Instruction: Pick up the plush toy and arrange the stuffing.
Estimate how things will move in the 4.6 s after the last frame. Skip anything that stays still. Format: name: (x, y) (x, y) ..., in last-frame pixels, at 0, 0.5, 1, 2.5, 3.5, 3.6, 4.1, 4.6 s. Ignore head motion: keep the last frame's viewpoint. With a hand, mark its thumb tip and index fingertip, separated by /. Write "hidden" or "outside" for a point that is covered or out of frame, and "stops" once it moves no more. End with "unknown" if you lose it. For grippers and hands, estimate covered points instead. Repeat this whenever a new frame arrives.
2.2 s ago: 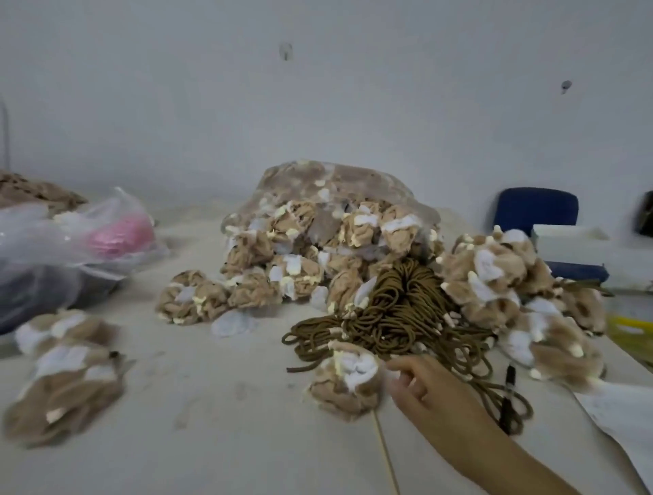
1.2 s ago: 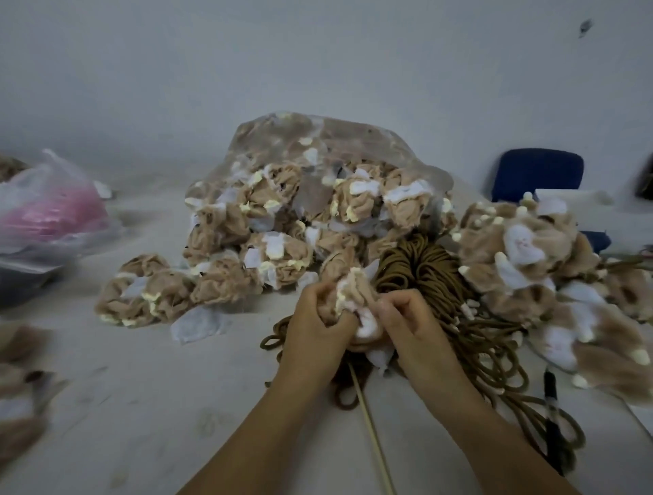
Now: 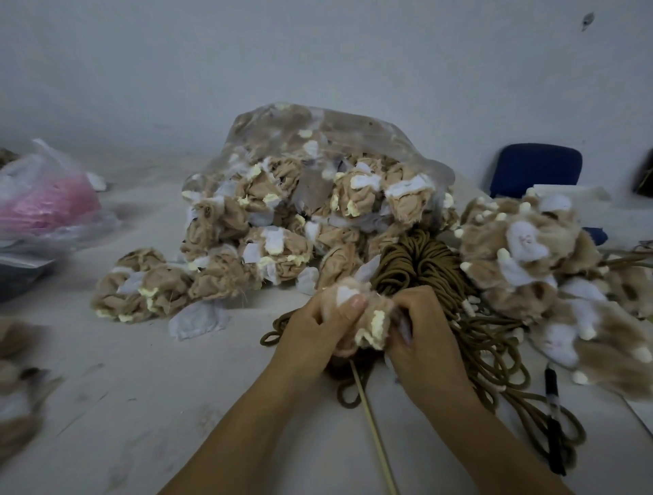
tan and white plush toy: (357, 318) (363, 315) (358, 325) (344, 303) (376, 319) (377, 315) (379, 339) (381, 336)
left hand: (365, 297)/(365, 295) (349, 292)/(352, 306) (335, 288)/(341, 315) (338, 292)/(354, 318) (384, 307)/(359, 292) (403, 333)/(371, 285) (386, 340)/(397, 339) (384, 338)/(394, 314)
right hand: (383, 316)/(385, 314) (361, 318)/(371, 283) (371, 313)/(367, 287) (362, 314)/(361, 282) (385, 309)/(400, 312) (383, 315)/(399, 311) (406, 291)/(394, 318) (408, 286)/(389, 303)

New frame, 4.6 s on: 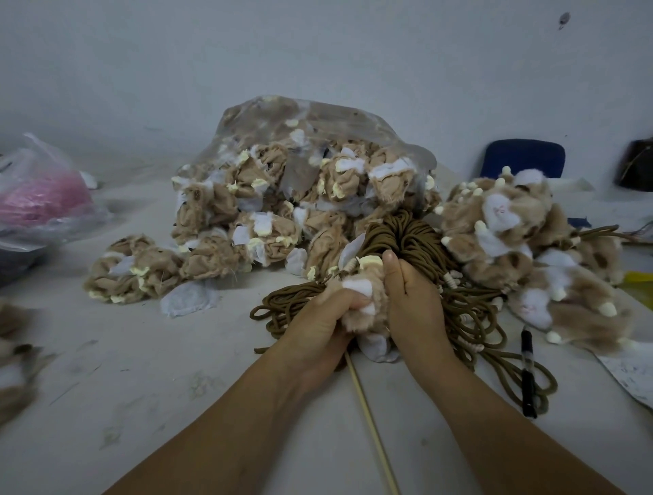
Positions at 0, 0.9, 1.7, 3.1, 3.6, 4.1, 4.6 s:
tan and white plush toy: (363, 300) (353, 294) (359, 303) (348, 297) (354, 310) (370, 296) (366, 309)
left hand: (365, 300)/(376, 281) (355, 286)/(351, 276) (345, 280)/(354, 274) (341, 266)/(357, 272) (346, 257)/(371, 273) (387, 305)/(373, 258) (358, 292)/(367, 282)
right hand: (387, 253)/(371, 273) (356, 291)/(355, 271) (367, 279)/(373, 296) (368, 270)/(361, 273) (373, 260)/(354, 270) (397, 255)/(383, 277) (392, 251)/(383, 303)

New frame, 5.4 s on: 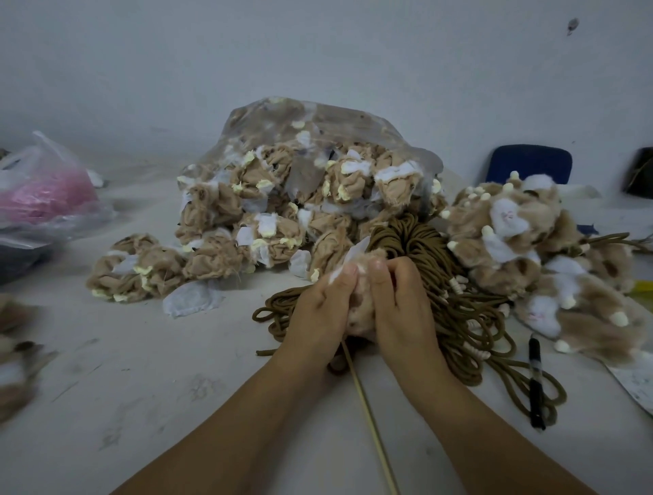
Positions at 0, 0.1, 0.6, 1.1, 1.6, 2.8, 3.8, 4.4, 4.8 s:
tan and white plush toy: (361, 297) (365, 301) (383, 319) (394, 302) (372, 299) (342, 307) (360, 302) (349, 303) (351, 307)
left hand: (350, 262)/(379, 278) (354, 262)/(384, 274) (373, 263)/(409, 293) (427, 322)/(401, 272) (380, 305)/(378, 306) (342, 289)/(353, 291) (355, 287)/(355, 272) (343, 280)/(341, 285) (336, 271)/(344, 284)
right hand: (378, 259)/(373, 280) (388, 254)/(375, 284) (395, 272)/(383, 282) (434, 245)/(409, 278) (394, 259)/(378, 296) (353, 293)/(351, 285) (365, 285)/(370, 290) (360, 290)/(361, 288) (364, 284)/(341, 290)

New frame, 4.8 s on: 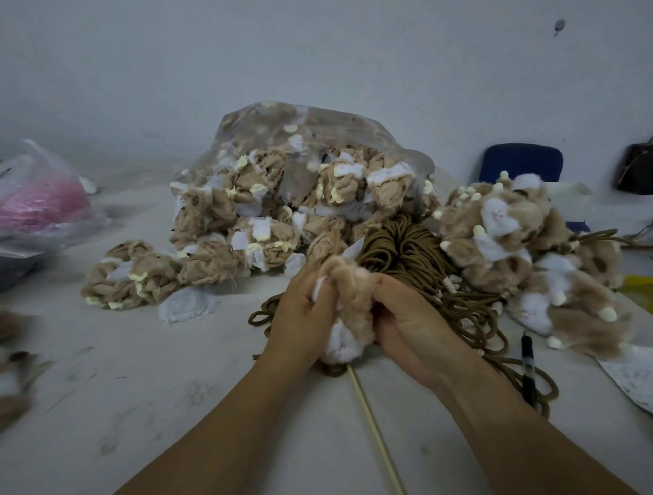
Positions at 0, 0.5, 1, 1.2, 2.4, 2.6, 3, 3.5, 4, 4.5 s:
tan and white plush toy: (346, 308) (323, 289) (348, 300) (361, 301) (347, 319) (350, 317) (347, 318) (349, 320) (358, 326) (362, 327)
left hand: (331, 273)/(338, 286) (299, 273)/(315, 275) (316, 268)/(333, 275) (365, 285)/(360, 277) (336, 267)/(352, 274) (350, 279)/(351, 284) (347, 276)/(348, 283) (358, 286)/(350, 283) (360, 286)/(351, 300) (380, 296)/(364, 297)
right hand: (359, 286)/(336, 292) (346, 297)/(346, 273) (382, 268)/(376, 287) (391, 267)/(385, 295) (354, 279)/(355, 272) (359, 277)/(361, 271) (353, 283)/(359, 281) (350, 282)/(359, 265) (357, 287)/(362, 287) (377, 276)/(353, 284)

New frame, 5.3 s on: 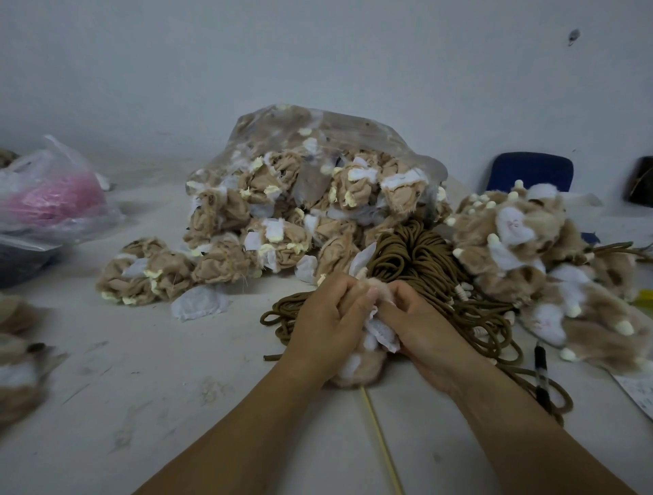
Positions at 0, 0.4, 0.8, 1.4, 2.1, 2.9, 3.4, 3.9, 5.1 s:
tan and white plush toy: (367, 333) (371, 327) (352, 319) (369, 326) (354, 321) (367, 319) (370, 318) (363, 317) (358, 317)
left hand: (374, 285)/(366, 301) (381, 299)/(373, 292) (352, 280)/(341, 287) (377, 287)/(371, 283) (349, 277)/(350, 272) (364, 289)/(366, 283) (362, 289)/(359, 294) (359, 290)/(350, 296) (352, 295)/(344, 294)
right hand: (363, 299)/(367, 302) (382, 293)/(383, 304) (374, 284)/(360, 293) (379, 292)/(387, 299) (344, 307)/(352, 283) (377, 300)/(364, 293) (368, 299)/(365, 298) (367, 295)/(357, 300) (372, 291)/(366, 299)

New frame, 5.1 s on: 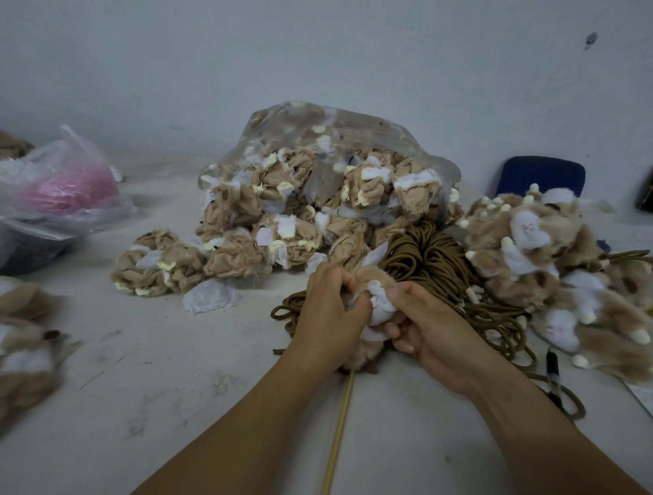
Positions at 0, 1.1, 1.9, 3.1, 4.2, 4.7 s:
tan and white plush toy: (370, 316) (374, 320) (366, 311) (394, 326) (390, 330) (391, 334)
left hand: (364, 294)/(357, 294) (382, 286)/(381, 278) (354, 284)/(355, 266) (389, 297)/(395, 285) (377, 285)/(375, 291) (384, 289)/(381, 299)
right hand: (386, 292)/(379, 300) (385, 281)/(398, 304) (381, 286)/(380, 280) (391, 289)/(386, 278) (384, 295)/(375, 286) (388, 289)/(374, 291)

